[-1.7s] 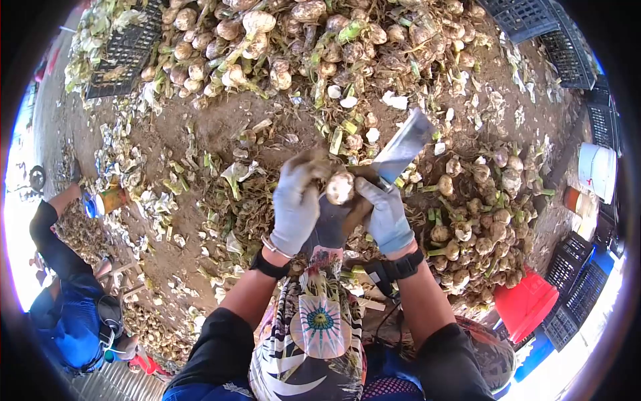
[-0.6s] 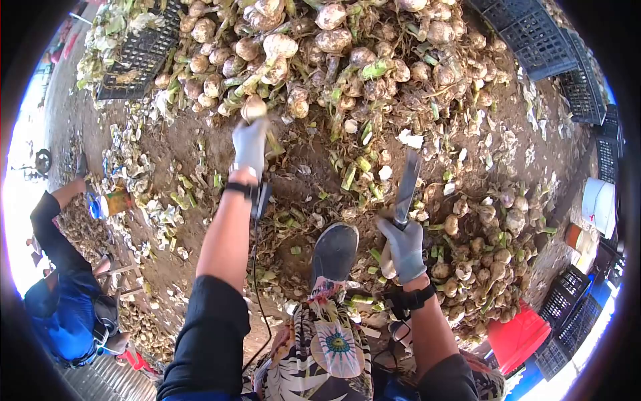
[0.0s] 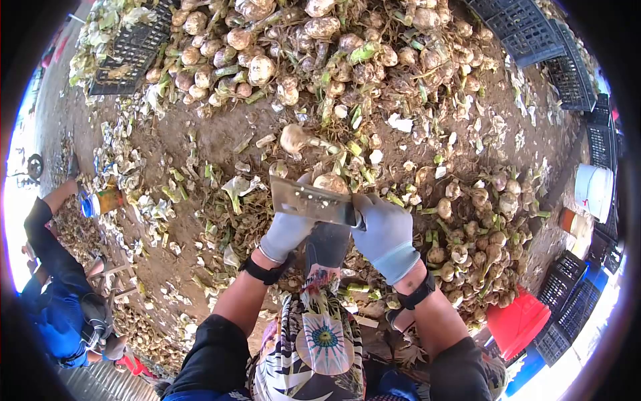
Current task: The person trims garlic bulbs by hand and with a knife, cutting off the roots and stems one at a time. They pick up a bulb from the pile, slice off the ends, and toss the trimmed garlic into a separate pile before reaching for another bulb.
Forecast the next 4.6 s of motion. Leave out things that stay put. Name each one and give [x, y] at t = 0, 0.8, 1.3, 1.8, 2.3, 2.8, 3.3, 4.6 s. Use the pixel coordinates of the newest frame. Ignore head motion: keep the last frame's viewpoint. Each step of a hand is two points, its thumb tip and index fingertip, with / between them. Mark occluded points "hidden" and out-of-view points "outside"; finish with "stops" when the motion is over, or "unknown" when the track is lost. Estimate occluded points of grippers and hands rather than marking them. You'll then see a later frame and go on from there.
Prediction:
broad steel knife: [316, 204] [415, 169] [396, 200] [406, 174] [377, 161] [322, 216] [344, 192] [569, 127]
garlic bulb: [330, 186] [351, 212] [461, 293] hidden hidden hidden hidden hidden
garlic bulb: [293, 138] [293, 138] [293, 138] [293, 155] [333, 192] [336, 194] [348, 211] hidden
left hand: [319, 207]/[311, 174] [330, 196]/[319, 179] [434, 267]/[458, 243] [299, 173]/[284, 143] [340, 217]/[333, 171] [332, 217]/[329, 185] [339, 241]/[345, 237] [426, 150]/[422, 115]
right hand: [354, 219]/[356, 207] [367, 205]/[365, 192] [372, 240]/[376, 239] [371, 210]/[370, 202] [353, 206]/[358, 191] [365, 221]/[364, 213] [369, 220]/[364, 209] [538, 130]/[532, 125]

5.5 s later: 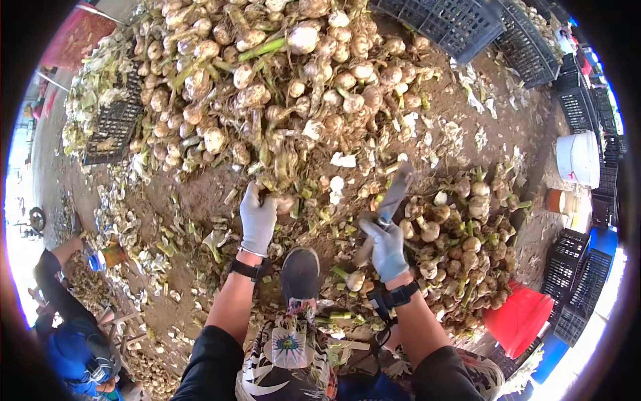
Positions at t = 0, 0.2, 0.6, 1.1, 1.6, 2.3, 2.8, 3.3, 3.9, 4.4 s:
broad steel knife: [395, 193] [379, 199] [341, 196] [287, 256] [345, 229] [371, 222] [380, 200] [310, 249] [311, 250] [325, 231]
garlic bulb: [283, 204] [326, 222] [305, 230] [301, 240] [314, 256] hidden hidden hidden hidden hidden
garlic bulb: hidden hidden hidden hidden hidden [316, 155] [328, 232] [319, 233] [319, 239] [317, 245]
left hand: [273, 193]/[270, 186] [298, 226]/[301, 217] [310, 252]/[305, 223] [300, 257]/[297, 232] [317, 264]/[319, 243] [332, 186]/[335, 161] [320, 243]/[322, 219] [318, 253]/[314, 228] [319, 258]/[312, 231] [316, 266]/[321, 260]
right hand: [362, 221]/[364, 215] [343, 221]/[340, 212] [312, 237]/[314, 225] [327, 264]/[326, 251] [346, 257]/[349, 245] [357, 255]/[358, 252] [345, 226]/[347, 220] [340, 256]/[342, 245] [343, 260]/[343, 251] [348, 260]/[352, 250]

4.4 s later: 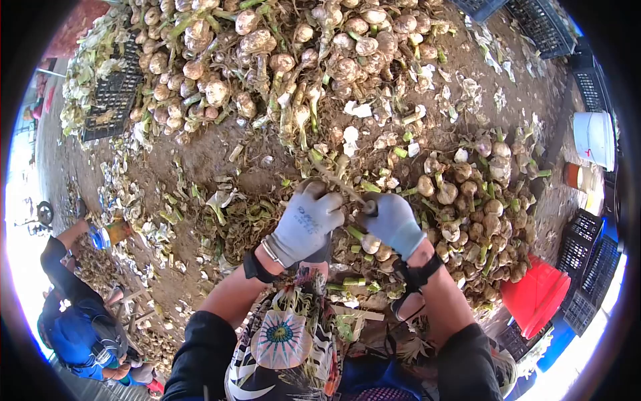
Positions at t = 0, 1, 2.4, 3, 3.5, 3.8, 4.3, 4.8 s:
broad steel knife: [339, 183] [396, 134] [352, 167] [366, 196] [368, 193] [422, 178] [426, 149] [324, 200]
garlic bulb with green stem: hidden [303, 138] [313, 204] [316, 212] [333, 156] [514, 236] hidden hidden
garlic bulb: hidden hidden hidden [373, 148] [373, 148] [376, 151] [365, 179] [328, 183]
left hand: [329, 221]/[336, 215] [301, 178]/[302, 154] [305, 197]/[307, 185] [326, 207]/[330, 190] [368, 156]/[359, 143] [380, 161]/[363, 139] [373, 201]/[373, 173] [334, 212]/[320, 171]
right hand: [366, 216]/[369, 206] [361, 171]/[359, 167] [325, 206]/[322, 195] [361, 217]/[362, 210] [363, 226]/[363, 230] [394, 206]/[394, 204] [383, 182]/[379, 171] [364, 210]/[362, 200]

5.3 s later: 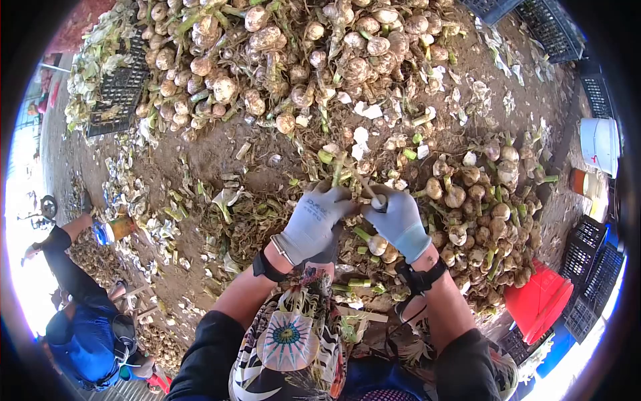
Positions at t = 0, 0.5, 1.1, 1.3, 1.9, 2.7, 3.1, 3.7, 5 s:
broad steel knife: [365, 184] [376, 183] [373, 140] [310, 202] [313, 203] [366, 198] [385, 166] [361, 138] [387, 180]
garlic bulb: [338, 197] [347, 145] hidden hidden hidden hidden hidden hidden hidden
garlic bulb: [285, 122] [285, 122] [324, 184] [323, 185] [321, 189] [339, 191] hidden hidden hidden
garlic bulb: [301, 95] [301, 95] [301, 95] [301, 95] [301, 95] [301, 95] [302, 96] [316, 176] [362, 153]
left hand: [345, 222]/[350, 207] [355, 161]/[351, 129] [341, 203]/[325, 166] [326, 206]/[321, 174] [329, 213]/[320, 189] [349, 233]/[359, 225] [316, 107]/[291, 90] [332, 195]/[323, 164] [378, 156]/[359, 137]
right hand: [365, 207]/[368, 197] [369, 216]/[369, 212] [342, 184]/[343, 178] [348, 213]/[350, 199] [352, 218]/[350, 205] [367, 230]/[373, 227] [372, 203]/[373, 199] [335, 183]/[338, 171] [375, 211]/[377, 205]

